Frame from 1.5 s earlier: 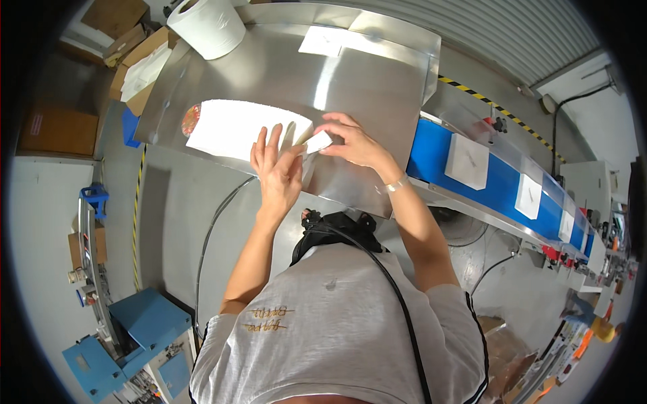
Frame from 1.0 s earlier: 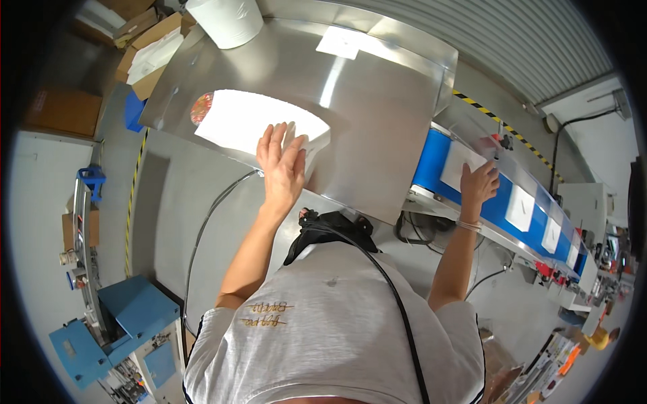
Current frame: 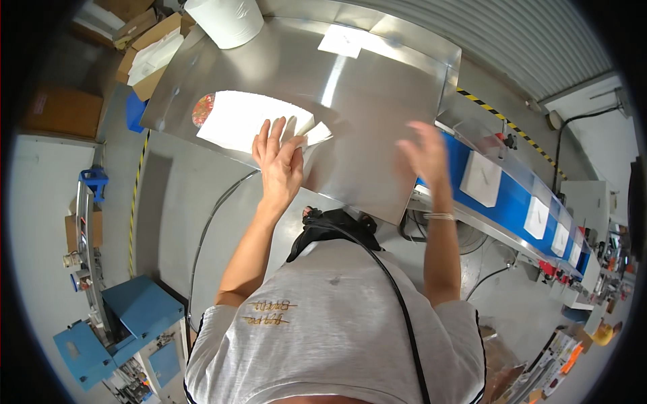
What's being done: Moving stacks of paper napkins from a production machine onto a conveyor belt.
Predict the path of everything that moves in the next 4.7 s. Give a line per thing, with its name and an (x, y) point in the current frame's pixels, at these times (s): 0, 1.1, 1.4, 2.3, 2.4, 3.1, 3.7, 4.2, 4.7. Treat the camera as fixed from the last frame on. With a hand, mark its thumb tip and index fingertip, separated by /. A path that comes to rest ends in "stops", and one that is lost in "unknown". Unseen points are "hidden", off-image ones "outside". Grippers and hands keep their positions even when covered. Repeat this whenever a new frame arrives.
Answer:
fanned stack of white napkins: (253, 121) (251, 119) (253, 121) (249, 118) (245, 120) (248, 119) (241, 116) (241, 118) (237, 114)
small white napkin bundle: (318, 133) (552, 228) (552, 228) (552, 228) (552, 228) (552, 228) hidden hidden hidden
small white napkin bundle: hidden (319, 127) (428, 149) (546, 214) (546, 214) (546, 214) (546, 214) (546, 214) hidden
small white napkin bundle: hidden hidden hidden (435, 151) (450, 155) (546, 219) stops
small white napkin bundle: hidden hidden hidden hidden hidden (410, 144) (548, 217) stops
small white napkin bundle: hidden hidden hidden hidden hidden hidden (222, 102) (450, 154) (551, 213)
left hand: (295, 151)/(301, 139) (292, 148)/(293, 130) (278, 143)/(280, 126) (272, 138)/(274, 122) (272, 139)/(274, 123) (262, 136)/(262, 118) (272, 140)/(274, 124) (259, 134)/(262, 119) (266, 134)/(261, 112)
right hand: (402, 145)/(412, 124) (322, 142)/(319, 117) (444, 149)/(450, 149) (443, 160)/(452, 153) (459, 157)/(473, 157) (425, 143)/(430, 141) (301, 130)/(299, 108) (464, 147)/(476, 152) (304, 123)/(306, 110)

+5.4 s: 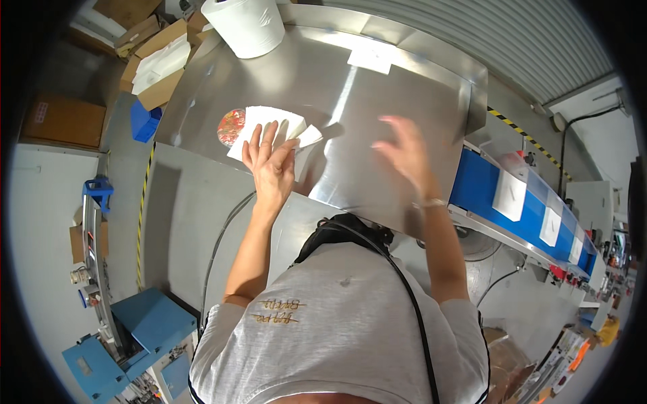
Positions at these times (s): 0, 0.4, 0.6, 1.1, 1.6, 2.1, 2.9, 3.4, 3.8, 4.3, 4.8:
fanned stack of white napkins: (266, 131) (271, 133) (271, 134) (266, 129) (266, 137) (262, 126) (379, 157) (430, 182) (429, 177) (422, 169) (415, 167)
small white napkin bundle: (309, 135) (370, 151) (445, 161) (516, 199) (516, 199) (516, 199) (516, 199) hidden hidden hidden hidden
small white napkin bundle: hidden hidden hidden (296, 138) (445, 161) (509, 195) (509, 195) (509, 195) (509, 195) hidden hidden
small white napkin bundle: hidden hidden hidden hidden hidden (235, 143) (498, 191) (595, 259) stops
small white napkin bundle: hidden hidden hidden hidden hidden hidden hidden hidden (471, 203) (511, 200) (558, 230)
left hand: (291, 153)/(297, 142) (271, 146)/(268, 128) (268, 146)/(270, 131) (277, 152)/(282, 140) (260, 149)/(262, 134) (271, 152)/(275, 142) (357, 167)/(348, 147) (401, 197)/(410, 179) (402, 198)/(414, 184) (388, 185)/(398, 166) (386, 190)/(401, 176)
right hand: (386, 144)/(391, 120) (377, 140)/(379, 132) (457, 160)/(458, 158) (322, 149)/(320, 124) (463, 160)/(461, 151) (314, 148)/(313, 124) (504, 183)/(507, 187) (474, 196)/(486, 178) (425, 199)/(430, 175) (521, 194)/(519, 194) (422, 195)/(428, 162)

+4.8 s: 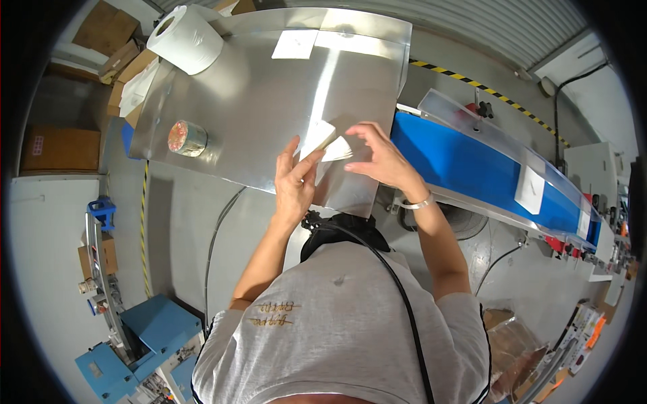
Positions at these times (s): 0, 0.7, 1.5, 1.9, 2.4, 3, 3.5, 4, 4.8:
fanned stack of white napkins: (316, 138) (348, 143) (490, 198) (505, 175) (556, 211) (556, 211) hidden hidden hidden
small white napkin bundle: (337, 150) (544, 199) (544, 199) (544, 199) hidden hidden hidden hidden hidden
small white napkin bundle: hidden (483, 167) (585, 229) (585, 229) (585, 229) (585, 229) hidden hidden hidden
left hand: (311, 168)/(321, 151) (319, 160)/(329, 153) (456, 169)/(461, 167) (435, 167)/(443, 141) (396, 172)/(400, 153) (355, 174)/(359, 172) (365, 194)/(389, 183) (368, 197)/(387, 186) outside
right hand: (349, 168)/(349, 132) (503, 161)/(505, 161) (492, 166)/(469, 163) (500, 164)/(495, 163) (521, 228)/(527, 233) (360, 267)/(355, 268) (297, 279)/(296, 277) (226, 289)/(226, 285) (233, 301)/(234, 298)

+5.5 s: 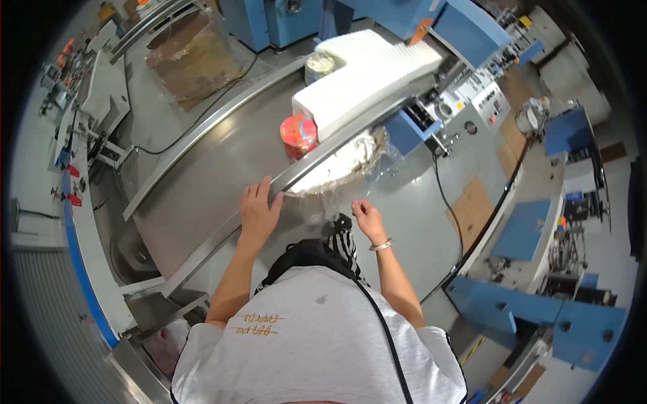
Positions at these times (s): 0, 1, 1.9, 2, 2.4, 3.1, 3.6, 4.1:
pale tape roll stuffed with paper: (320, 68) (320, 68) (320, 68) (320, 68) (320, 68) (305, 77) (304, 63) (305, 71)
left hand: (278, 197)/(267, 179) (255, 181)/(249, 181) (252, 185)/(245, 185) (254, 183)/(247, 183) (258, 179)/(255, 181) (260, 177)/(255, 177) (262, 174)/(259, 176) (260, 170)/(256, 162)
right hand: (353, 209)/(353, 208) (364, 145)/(361, 131) (367, 150)/(360, 144) (367, 148)/(361, 145) (338, 91)/(335, 85) (308, 88)/(302, 68) (291, 89)/(293, 71) (275, 178)/(269, 173)

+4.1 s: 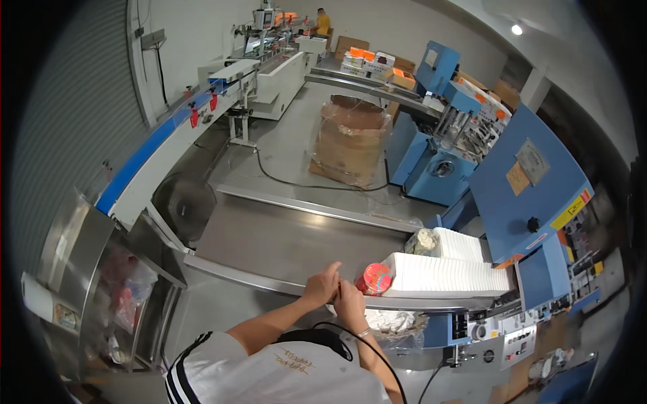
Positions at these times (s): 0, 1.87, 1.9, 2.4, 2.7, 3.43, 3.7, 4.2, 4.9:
left hand: (335, 274)/(337, 266) (304, 270)/(303, 268) (304, 270)/(303, 268) (302, 270)/(302, 268) (301, 270)/(302, 266) (300, 270)/(300, 265) (300, 269)/(300, 264) (299, 270)/(298, 261) (364, 294)/(372, 259)
right hand: (338, 288)/(338, 281) (343, 274)/(348, 278) (343, 274)/(348, 278) (343, 274)/(346, 279) (343, 275)/(347, 278) (343, 275)/(347, 277) (344, 276)/(347, 277) (339, 281)/(345, 280) (380, 283)/(385, 269)

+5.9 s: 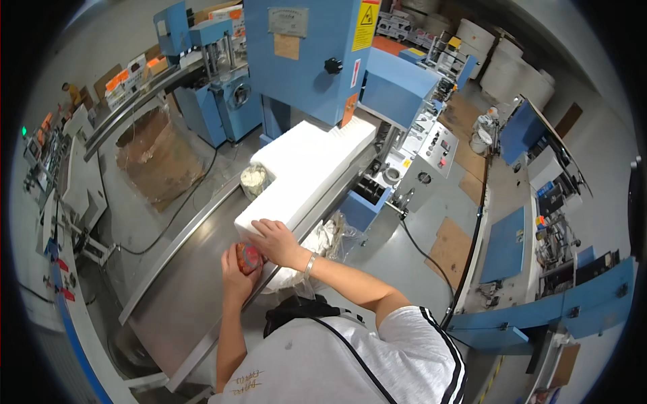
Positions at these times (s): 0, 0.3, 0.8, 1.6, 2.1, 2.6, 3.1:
red stack of tape rolls: (249, 259) (217, 252) (192, 248) stops
long row of white napkins: (305, 182) (307, 183) (307, 182) (298, 187) (299, 187) (297, 189) (294, 192)
left hand: (259, 267)/(234, 244) (226, 258)/(201, 239) (270, 260)/(252, 240) (271, 252)/(237, 244) (270, 254)/(235, 244) (270, 255)/(235, 244) (275, 253)/(241, 240)
right hand: (260, 249)/(248, 234) (261, 247)/(250, 233) (258, 249)/(251, 237) (347, 173)/(354, 161) (352, 164)/(353, 150) (353, 164)/(350, 152) (339, 155)/(347, 157)

